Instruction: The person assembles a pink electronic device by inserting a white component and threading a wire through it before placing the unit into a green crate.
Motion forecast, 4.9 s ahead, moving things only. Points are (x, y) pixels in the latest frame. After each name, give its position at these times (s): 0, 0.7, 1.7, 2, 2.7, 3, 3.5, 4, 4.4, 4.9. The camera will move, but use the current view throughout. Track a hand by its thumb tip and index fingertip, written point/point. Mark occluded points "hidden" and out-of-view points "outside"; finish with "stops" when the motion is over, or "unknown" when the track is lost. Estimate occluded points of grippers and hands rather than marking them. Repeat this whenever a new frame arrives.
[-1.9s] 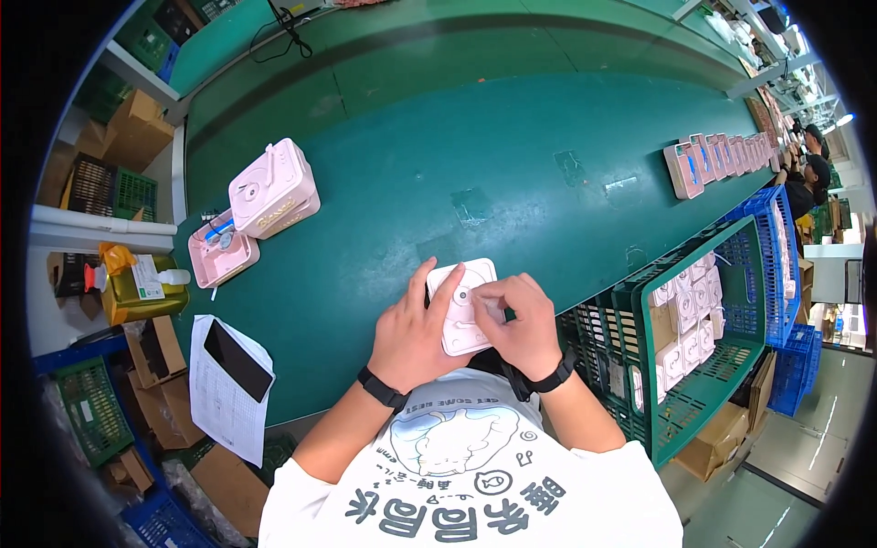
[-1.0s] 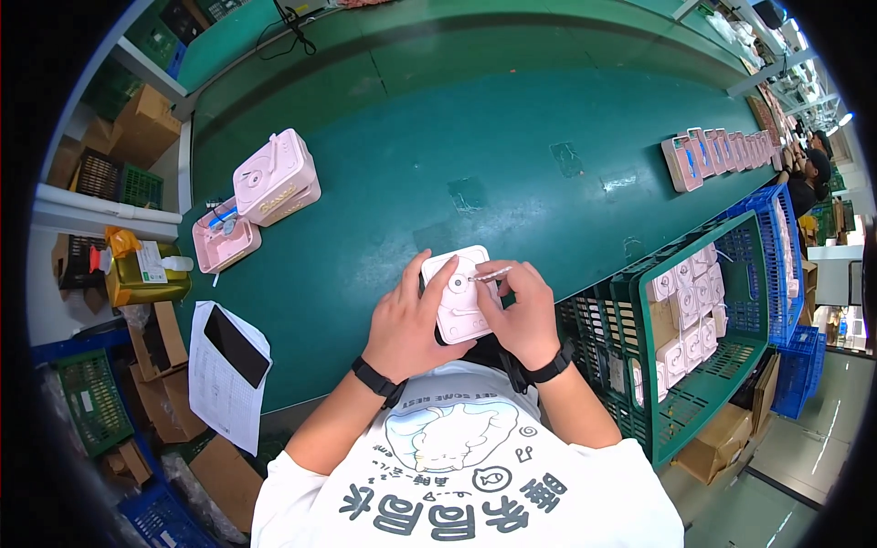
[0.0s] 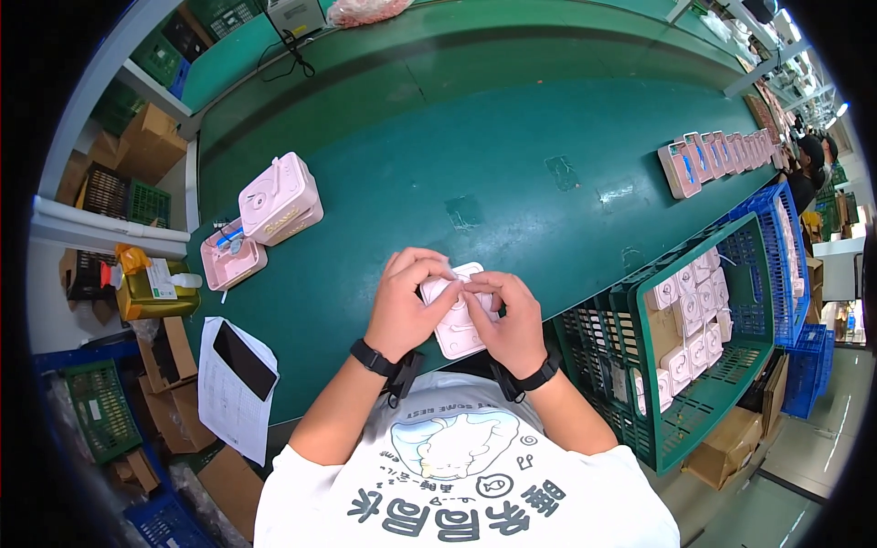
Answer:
pink plastic device case: (459, 311) (459, 311) (458, 313) (456, 314) (453, 310) (446, 311) (453, 304) (456, 297) (441, 309) (440, 307)
left hand: (456, 285)/(445, 280) (441, 321)/(431, 317) (453, 356)/(443, 306) (448, 362)/(442, 307) (443, 351)/(446, 308) (438, 351)/(444, 308) (444, 339)/(454, 297) (451, 338)/(455, 292) (441, 344)/(434, 314) (442, 324)/(439, 320)
right hand: (468, 299)/(474, 280) (476, 308)/(456, 289) (462, 315)/(466, 304) (470, 317)/(470, 308) (454, 309)/(470, 302) (450, 308)/(460, 298) (460, 301)/(465, 291) (458, 286)/(474, 259) (468, 301)/(475, 280) (466, 301)/(471, 282)

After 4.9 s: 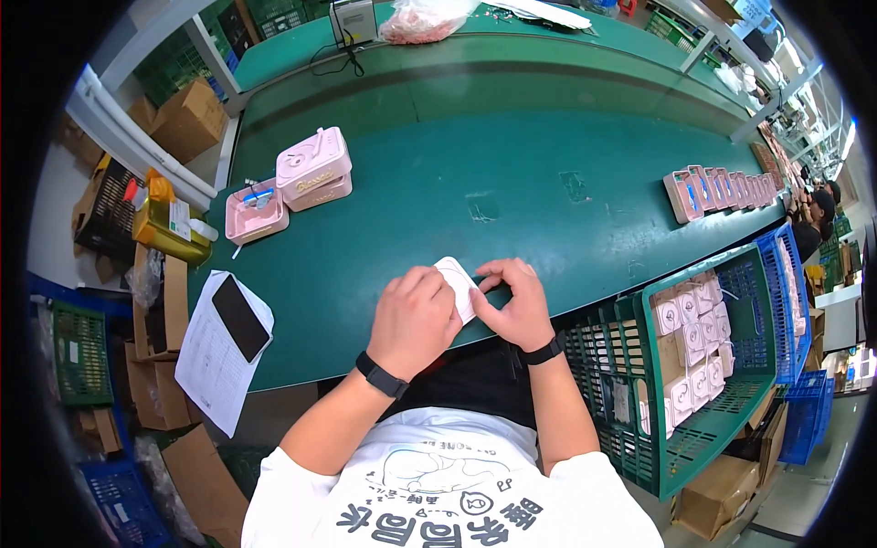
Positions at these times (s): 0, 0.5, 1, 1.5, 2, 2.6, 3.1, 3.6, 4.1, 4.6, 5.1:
pink plastic device case: (449, 292) (453, 291) (444, 300) (445, 306) (444, 309) (442, 308) (449, 287) (508, 222) (513, 233) (526, 220) (528, 212)
left hand: (450, 308)/(447, 302) (447, 307)/(444, 302) (449, 304)/(453, 280) (451, 306)/(449, 285) (452, 307)/(449, 287) (448, 352)/(433, 299) (389, 292)/(421, 291) (429, 345)/(429, 314) (404, 358)/(394, 298) (405, 356)/(396, 300) (396, 353)/(388, 299)
right hand: (476, 291)/(483, 272) (474, 294)/(481, 286) (476, 294)/(480, 282) (471, 307)/(467, 296) (467, 311)/(468, 302) (471, 315)/(469, 294) (484, 284)/(476, 277) (526, 247)/(506, 246) (508, 281)/(532, 237) (501, 269)/(532, 226) (512, 251)/(539, 210)

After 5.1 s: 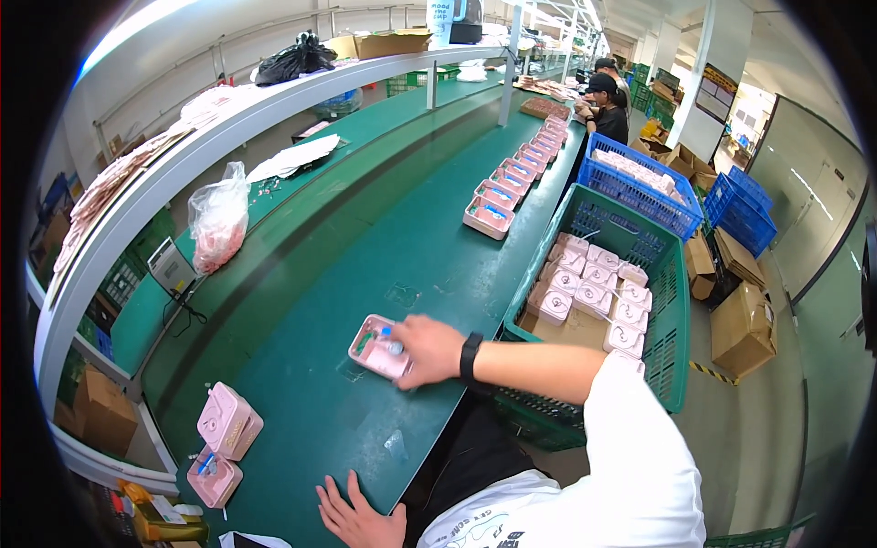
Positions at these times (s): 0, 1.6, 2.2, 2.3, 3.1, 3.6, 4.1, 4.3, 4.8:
pink plastic device case: (384, 348) (465, 236) (271, 287) (271, 280) (272, 259) (272, 259) (301, 237) (314, 232) (391, 189)
pink plastic device case: (488, 218) (487, 215) (296, 256) (296, 250) (295, 233) (295, 233) (327, 209) (341, 205) (400, 177)
left hand: (391, 506)/(350, 477) (399, 494)/(357, 472) (407, 501)/(362, 483) (407, 499)/(363, 481) (397, 499)/(352, 477) (399, 501)/(352, 478) (373, 500)/(356, 481) (373, 496)/(355, 478) (385, 498)/(348, 476)
right hand: (400, 378)/(395, 334) (466, 259)/(468, 215) (286, 313)/(289, 268) (282, 310)/(287, 265) (486, 353)/(471, 320) (318, 300)/(322, 261) (295, 275)/(307, 234) (306, 268)/(317, 223) (539, 343)/(542, 340)

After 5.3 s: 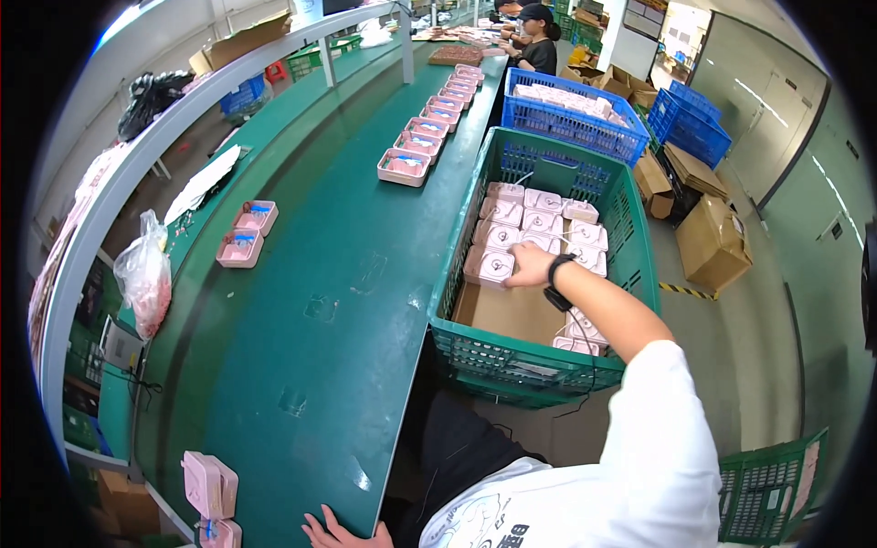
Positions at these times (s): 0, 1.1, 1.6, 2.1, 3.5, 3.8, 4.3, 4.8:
pink plastic device case: (496, 266) (469, 308) (456, 315) (456, 315) (456, 315) (456, 315) (453, 315) (456, 307)
pink plastic device case: (474, 263) hidden (488, 283) (496, 276) (473, 310) (480, 302) (483, 299) (478, 293)
right hand: (499, 292)/(505, 256) (478, 322)/(483, 266) (474, 302)/(482, 262) (488, 294)/(497, 258) (474, 334)/(469, 281) (492, 332)/(477, 277) (499, 330)/(478, 275) (496, 320)/(478, 268)

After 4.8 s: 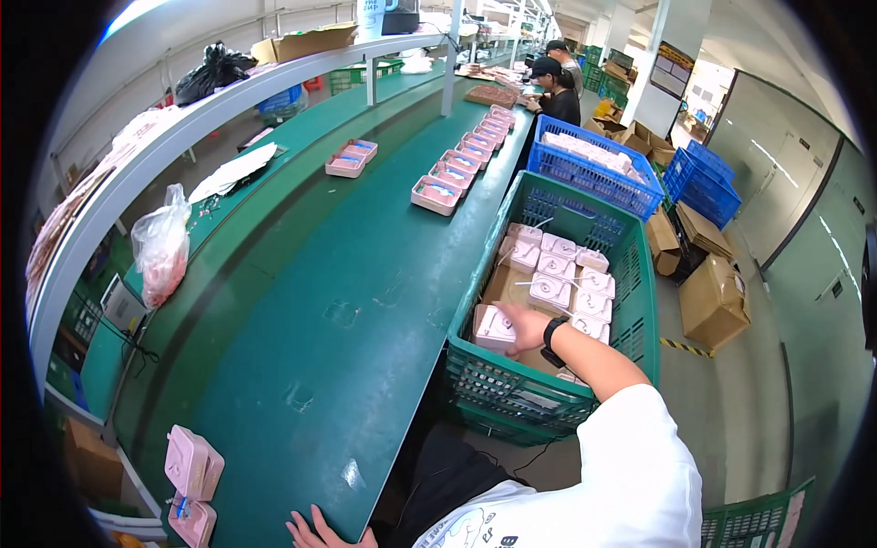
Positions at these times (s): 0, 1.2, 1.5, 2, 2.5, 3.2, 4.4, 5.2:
pink plastic device case: (486, 330) outside (279, 546) outside outside (280, 546) (270, 544) (270, 544)
pink plastic device case: (497, 326) (327, 523) (320, 501) (305, 502) (300, 508) (304, 503) (290, 513) (290, 513)
left hand: (359, 521)/(314, 505) (326, 531)/(316, 518) outside/(274, 541) outside outside outside outside outside
right hand: (511, 354)/(501, 303) (385, 534)/(296, 499) (355, 487)/(282, 473) (345, 499)/(295, 479) (324, 508)/(290, 488) (299, 489)/(291, 480) (573, 305)/(582, 300) (576, 360)/(599, 349)

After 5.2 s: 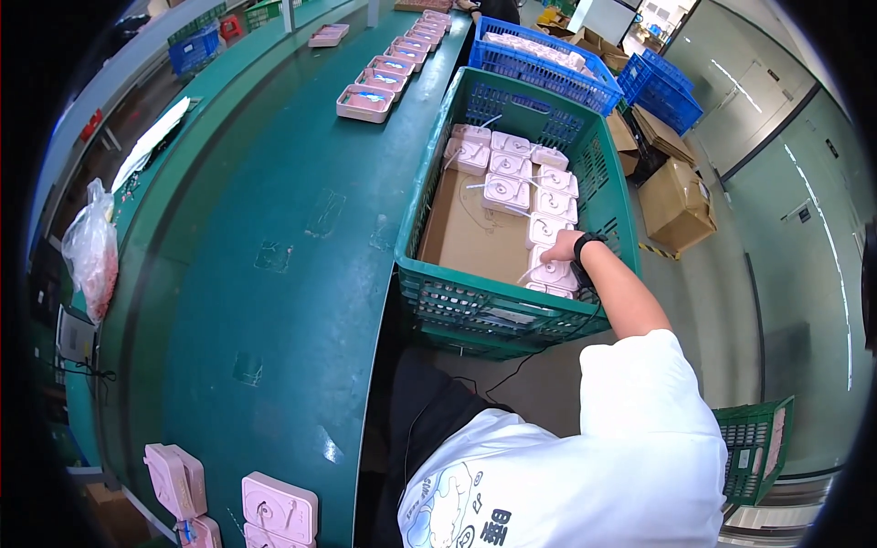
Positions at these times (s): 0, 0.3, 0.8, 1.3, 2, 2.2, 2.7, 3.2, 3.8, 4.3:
pink plastic device case: (551, 267) (542, 259) (547, 254) (558, 277) (552, 275) (548, 272) (556, 220) (362, 353) (276, 430) (273, 442)
pink plastic device case: (550, 292) (550, 292) hidden hidden hidden hidden (527, 225) (336, 354) (299, 438) (286, 448)
right hand: (538, 261)/(561, 247) (520, 257)/(550, 237) (524, 249)/(551, 239) (533, 288)/(552, 287) (538, 283)/(543, 289) (540, 287)/(538, 288) (558, 222)/(544, 219) (393, 298)/(352, 317) (280, 412)/(286, 393) (313, 450)/(270, 381)

